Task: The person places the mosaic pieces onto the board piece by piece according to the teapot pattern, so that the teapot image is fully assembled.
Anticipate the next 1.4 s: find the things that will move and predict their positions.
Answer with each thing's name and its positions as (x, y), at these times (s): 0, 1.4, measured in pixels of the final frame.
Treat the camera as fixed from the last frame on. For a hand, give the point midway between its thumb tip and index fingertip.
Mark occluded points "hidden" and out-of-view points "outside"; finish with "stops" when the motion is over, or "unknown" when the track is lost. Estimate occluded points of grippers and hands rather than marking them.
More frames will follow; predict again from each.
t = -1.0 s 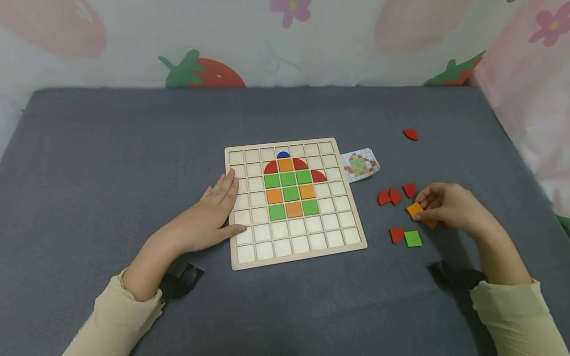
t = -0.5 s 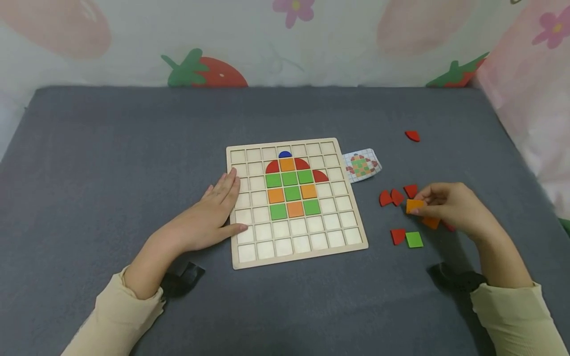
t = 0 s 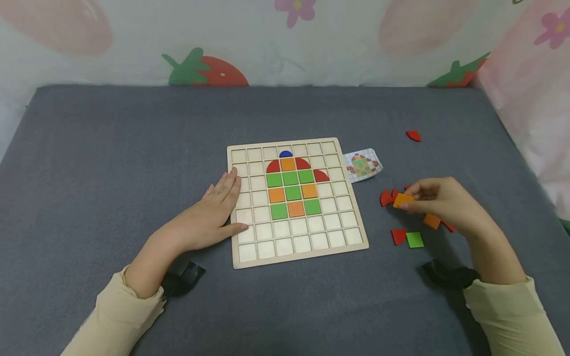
orange square tile: (403, 202) (331, 205)
right hand: (391, 202) (328, 205)

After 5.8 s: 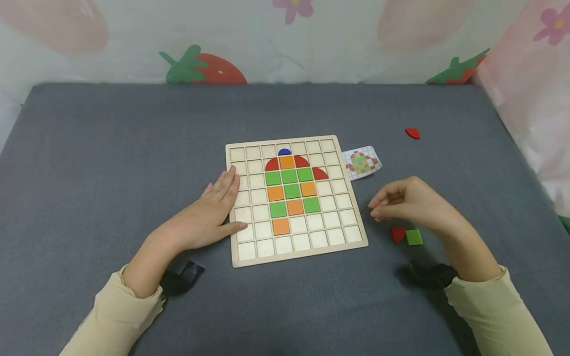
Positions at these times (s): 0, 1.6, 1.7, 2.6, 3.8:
green square tile: (414, 237) (416, 240) (410, 245) (390, 219) (320, 216)
red quarter-circle tile: (398, 233) (398, 233) (398, 233) (388, 210) hidden
right hand: (361, 211) (404, 237) (399, 240) (379, 218) (315, 214)

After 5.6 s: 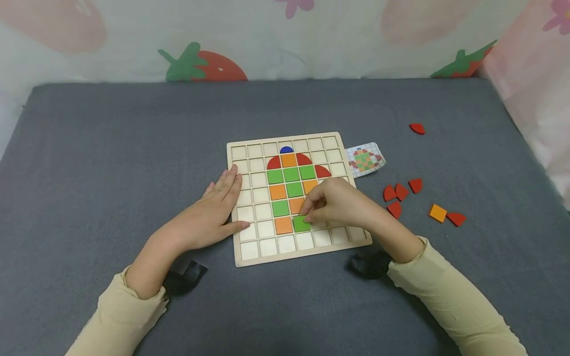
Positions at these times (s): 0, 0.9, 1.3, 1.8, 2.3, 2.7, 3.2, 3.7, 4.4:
orange square tile: (438, 213) (438, 213) (438, 213) (438, 213) (438, 213) (438, 214) (439, 214) (437, 214) (422, 205)
right hand: (300, 217) (317, 206) (356, 203) (402, 195) (416, 201) (421, 205) (423, 211) (422, 211) (411, 203)

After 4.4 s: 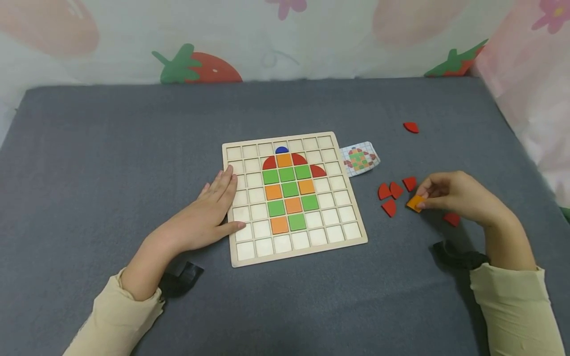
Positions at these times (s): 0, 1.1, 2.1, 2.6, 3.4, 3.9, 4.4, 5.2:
orange square tile: (416, 203) (343, 202) (316, 220) stops
red quarter-circle tile: (410, 184) (410, 184) (410, 184) (410, 184) (410, 184) (410, 184) (403, 180) (401, 176)
right hand: (406, 201) (337, 202) (312, 214) (316, 209) (382, 184) (404, 180) (392, 180) (391, 176)

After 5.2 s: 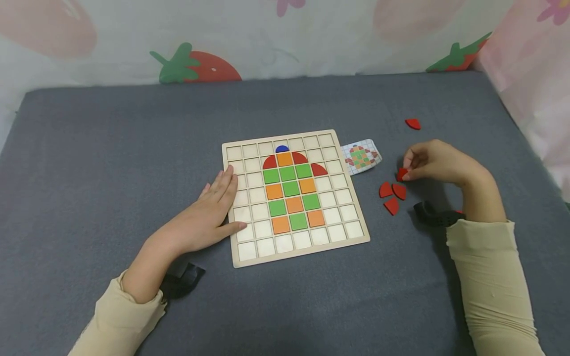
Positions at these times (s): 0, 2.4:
red quarter-circle tile: (403, 174) (339, 181)
right hand: (394, 174) (337, 180)

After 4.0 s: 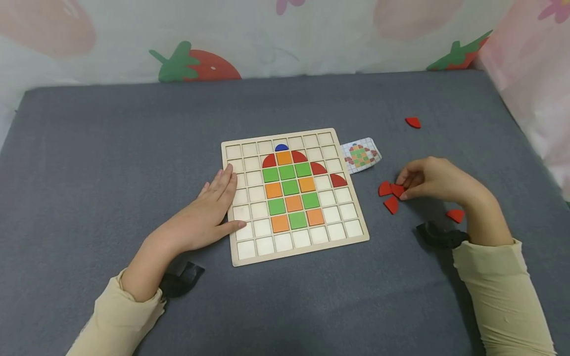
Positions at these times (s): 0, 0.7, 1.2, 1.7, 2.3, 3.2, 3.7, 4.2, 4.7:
red quarter-circle tile: (398, 191) (397, 188) (395, 190) (390, 186) (357, 193) (342, 194) stops
right hand: (388, 191) (391, 187) (385, 190) (385, 184) (353, 190) (335, 190) (337, 189) (341, 188) (373, 192)

